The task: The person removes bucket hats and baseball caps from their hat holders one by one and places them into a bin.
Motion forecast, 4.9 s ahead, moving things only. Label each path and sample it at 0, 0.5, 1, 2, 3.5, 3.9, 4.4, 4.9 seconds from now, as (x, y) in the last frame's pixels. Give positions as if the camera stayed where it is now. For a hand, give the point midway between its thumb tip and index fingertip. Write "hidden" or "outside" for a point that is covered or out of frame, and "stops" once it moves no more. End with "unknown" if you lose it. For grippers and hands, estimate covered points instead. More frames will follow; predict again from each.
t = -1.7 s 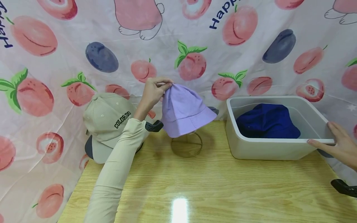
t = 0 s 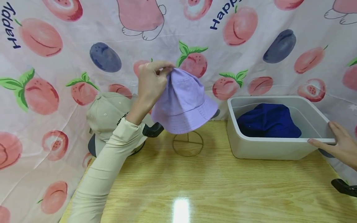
purple bucket hat: (185, 103) (183, 100) (191, 93) (234, 93) (279, 101) (286, 107) (292, 114) (281, 125)
left hand: (173, 66) (168, 60) (180, 48) (223, 47) (262, 71) (277, 78) (283, 89) (285, 119)

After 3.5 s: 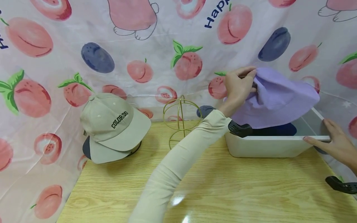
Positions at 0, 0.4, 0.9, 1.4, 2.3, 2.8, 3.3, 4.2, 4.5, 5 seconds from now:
purple bucket hat: (276, 99) (283, 106) (289, 112) (278, 123) (274, 121) (269, 122) (265, 122) stops
left hand: (257, 69) (273, 76) (280, 87) (282, 117) (276, 124) (265, 126) (254, 128) (236, 127) (226, 125) (208, 119)

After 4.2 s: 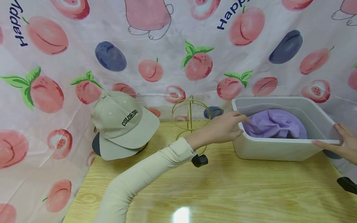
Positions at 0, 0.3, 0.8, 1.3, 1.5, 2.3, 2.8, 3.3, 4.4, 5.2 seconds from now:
left hand: (246, 128) (237, 126) (219, 119) (199, 118) (191, 117) (155, 111) (142, 108) (130, 104) (120, 105) (114, 99)

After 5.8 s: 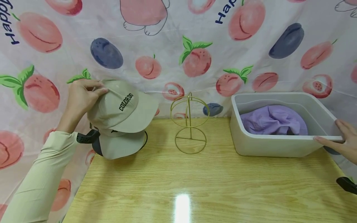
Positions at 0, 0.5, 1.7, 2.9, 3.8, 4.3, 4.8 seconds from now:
beige COLORADO baseball cap: (121, 107) (124, 98) (139, 96) (185, 95) (219, 99) (235, 98) (249, 99)
left hand: (108, 88) (109, 79) (122, 68) (166, 63) (202, 63) (217, 63) (232, 63)

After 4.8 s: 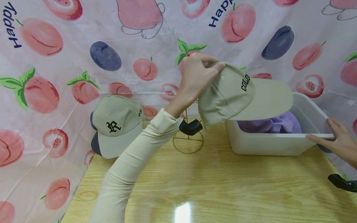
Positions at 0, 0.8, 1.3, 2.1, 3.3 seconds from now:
beige COLORADO baseball cap: (239, 96) (269, 100) (277, 100) (273, 114) (279, 118)
left hand: (224, 63) (253, 71) (263, 73) (264, 92) (276, 122)

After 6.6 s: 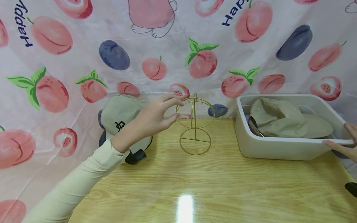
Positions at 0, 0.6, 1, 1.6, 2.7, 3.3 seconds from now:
beige baseball cap with letter R: (121, 122) (121, 122) (121, 122) (121, 122) (127, 125) (129, 126)
left hand: (182, 111) (158, 104) (143, 101) (127, 106) (127, 105) (128, 103)

